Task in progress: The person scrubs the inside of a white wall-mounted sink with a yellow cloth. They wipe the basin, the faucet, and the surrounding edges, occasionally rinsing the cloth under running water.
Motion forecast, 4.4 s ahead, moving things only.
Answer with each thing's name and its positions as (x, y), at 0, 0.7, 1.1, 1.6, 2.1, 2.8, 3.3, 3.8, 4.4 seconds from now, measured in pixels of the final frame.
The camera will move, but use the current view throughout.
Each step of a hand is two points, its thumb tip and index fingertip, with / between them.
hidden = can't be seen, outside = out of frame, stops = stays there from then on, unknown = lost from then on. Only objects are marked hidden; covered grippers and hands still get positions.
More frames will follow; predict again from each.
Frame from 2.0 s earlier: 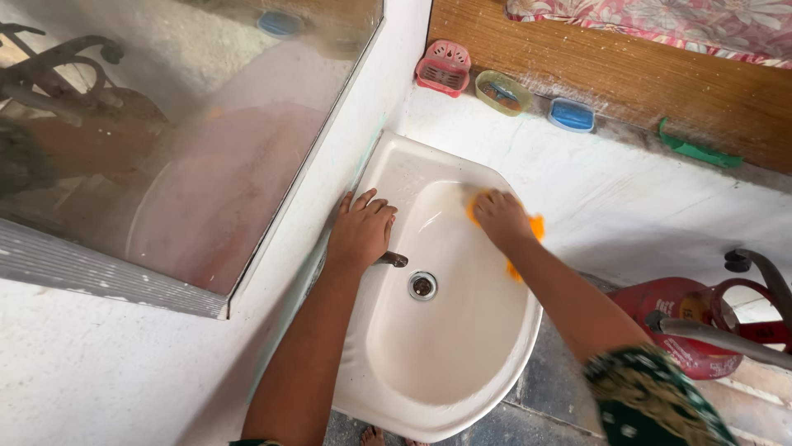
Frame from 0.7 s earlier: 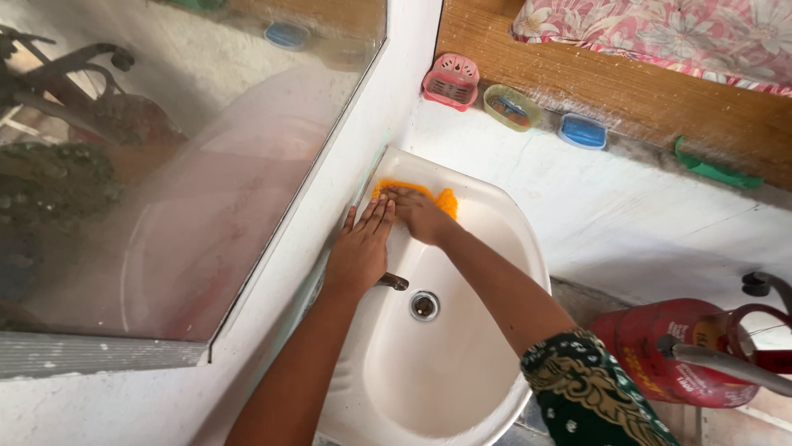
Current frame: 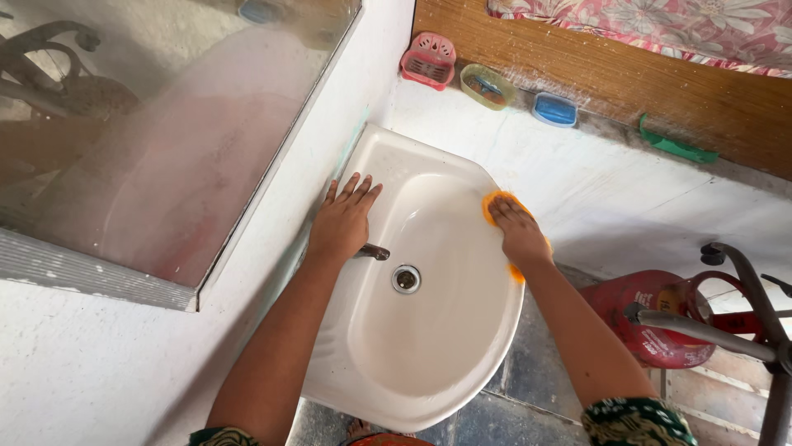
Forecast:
orange-yellow cleaning cloth: (506, 223) (411, 211) (397, 213) (468, 180) (512, 296) (478, 373) (408, 399) (320, 289) (359, 391)
left hand: (359, 209)/(377, 187) (364, 218)/(377, 187) (362, 217)/(373, 184) (362, 215)/(375, 185) (361, 210)/(377, 184) (362, 274)/(366, 234) (311, 357)/(303, 318) (286, 404)/(283, 357) (292, 384)/(287, 343)
right hand: (515, 231)/(493, 206) (428, 218)/(404, 206) (393, 211)/(365, 206) (462, 182)/(444, 165) (521, 306)/(502, 283) (492, 391)/(460, 369) (401, 432)/(389, 389) (307, 316)/(311, 280) (297, 423)/(303, 376)

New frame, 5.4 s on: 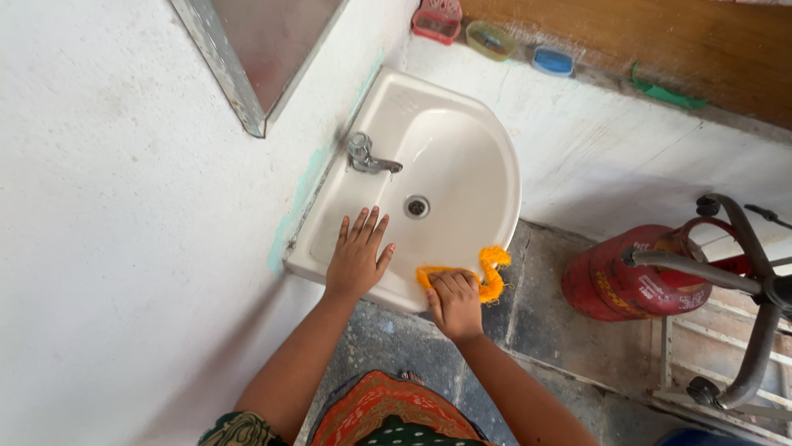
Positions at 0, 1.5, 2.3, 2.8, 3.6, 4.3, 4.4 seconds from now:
orange-yellow cleaning cloth: (468, 278) (484, 265) (488, 257) (481, 265) (464, 281) (452, 286) (453, 274)
left hand: (393, 246)/(385, 215) (403, 258)/(391, 220) (436, 249)/(461, 226) (418, 242)/(396, 188) (407, 250)/(408, 217) (398, 257)/(397, 224) (397, 256)/(395, 224)
right hand: (435, 288)/(436, 281) (456, 278)/(447, 270) (455, 270)/(459, 262) (448, 275)/(452, 269) (431, 286)/(432, 278) (408, 289)/(412, 286) (421, 271)/(428, 265)

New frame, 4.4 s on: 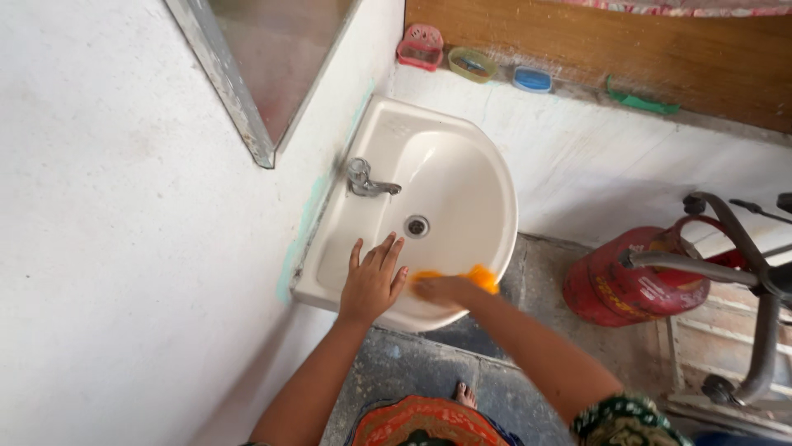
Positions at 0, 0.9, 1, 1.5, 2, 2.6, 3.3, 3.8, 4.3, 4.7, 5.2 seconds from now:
orange-yellow cleaning cloth: (458, 282) (473, 275) (460, 287) (470, 283) (470, 282) (485, 264) (505, 227) (500, 240) (506, 251) (515, 235) (516, 184)
left hand: (402, 269)/(398, 238) (398, 263)/(392, 241) (399, 262)/(395, 241) (401, 260)/(394, 250) (404, 260)/(397, 250) (403, 259)/(397, 252) (403, 258)/(396, 249) (407, 257)/(400, 250) (411, 261)/(402, 248) (415, 166)/(400, 138) (414, 152)/(392, 133)
right hand: (426, 282)/(432, 275) (417, 294)/(417, 286) (420, 293)/(421, 287) (461, 296)/(450, 292) (454, 297)/(451, 285) (469, 273)/(464, 265) (491, 241)/(495, 219) (486, 252)/(492, 230) (492, 265)/(503, 241) (501, 251)/(513, 228) (502, 198)/(515, 176)

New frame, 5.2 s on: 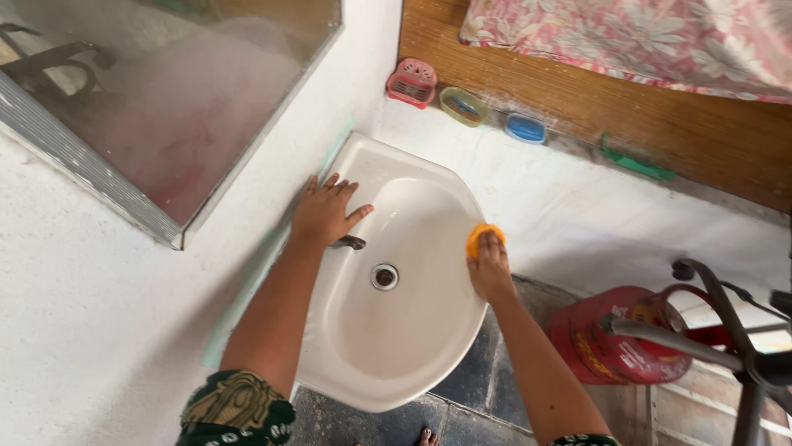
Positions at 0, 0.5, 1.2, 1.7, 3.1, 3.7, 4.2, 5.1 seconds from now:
orange-yellow cleaning cloth: (485, 243) (471, 205) (405, 167) (394, 172) (441, 176) (469, 225) (470, 220) (459, 323)
left hand: (371, 210)/(352, 185) (363, 202)/(350, 178) (363, 204)/(353, 176) (365, 203)/(355, 178) (357, 197)/(350, 176) (354, 195)/(346, 177) (358, 197)/(350, 175) (361, 273)/(348, 226)
right hand: (470, 257)/(486, 233) (461, 220)/(461, 195) (382, 181)/(374, 162) (368, 187)/(357, 178) (425, 182)/(407, 161) (464, 244)/(457, 219) (458, 239)/(452, 219) (437, 348)/(440, 316)

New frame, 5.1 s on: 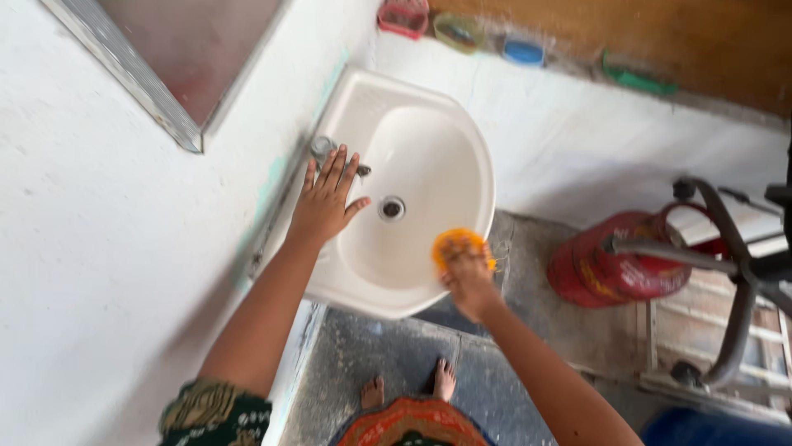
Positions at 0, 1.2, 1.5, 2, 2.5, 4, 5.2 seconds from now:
orange-yellow cleaning cloth: (462, 249) (402, 289) (369, 280) (349, 256) (347, 277) (461, 244) (473, 208)
left hand: (367, 203)/(352, 159) (339, 265)/(332, 220) (330, 260)/(328, 217) (323, 247)/(318, 209) (314, 257)/(306, 219) (354, 274)/(348, 241) (363, 279)/(351, 240)
right hand: (442, 272)/(444, 246) (385, 311)/(375, 284) (306, 300)/(303, 274) (283, 270)/(277, 237) (302, 307)/(300, 276) (442, 249)/(440, 248) (460, 217)/(454, 203)

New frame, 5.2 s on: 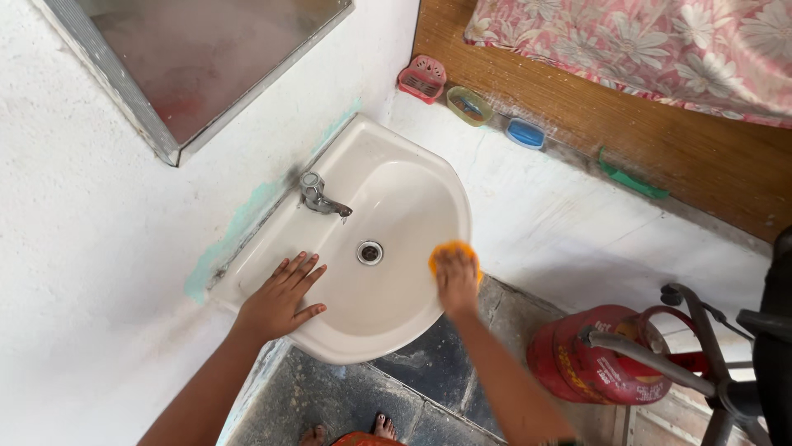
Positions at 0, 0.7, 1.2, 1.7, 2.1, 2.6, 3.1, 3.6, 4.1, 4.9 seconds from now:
orange-yellow cleaning cloth: (454, 260) (461, 233) (463, 184) (368, 170) (382, 161) (369, 162) (369, 175) (368, 183) (370, 180) (389, 157)
left hand: (325, 307)/(323, 265) (336, 257)/(330, 214) (353, 178)/(355, 159) (351, 175)/(354, 154) (341, 186)/(354, 159) (341, 198)/(351, 155) (338, 182)/(355, 155) (338, 183)/(355, 157) (339, 179)/(355, 155) (340, 197)/(350, 160)
right hand: (440, 266)/(438, 251) (451, 248)/(456, 221) (454, 193)/(455, 172) (353, 191)/(345, 177) (357, 173)/(349, 157) (349, 181)/(343, 171) (353, 195)/(347, 180) (351, 202)/(347, 196) (358, 198)/(353, 193) (367, 165)/(365, 151)

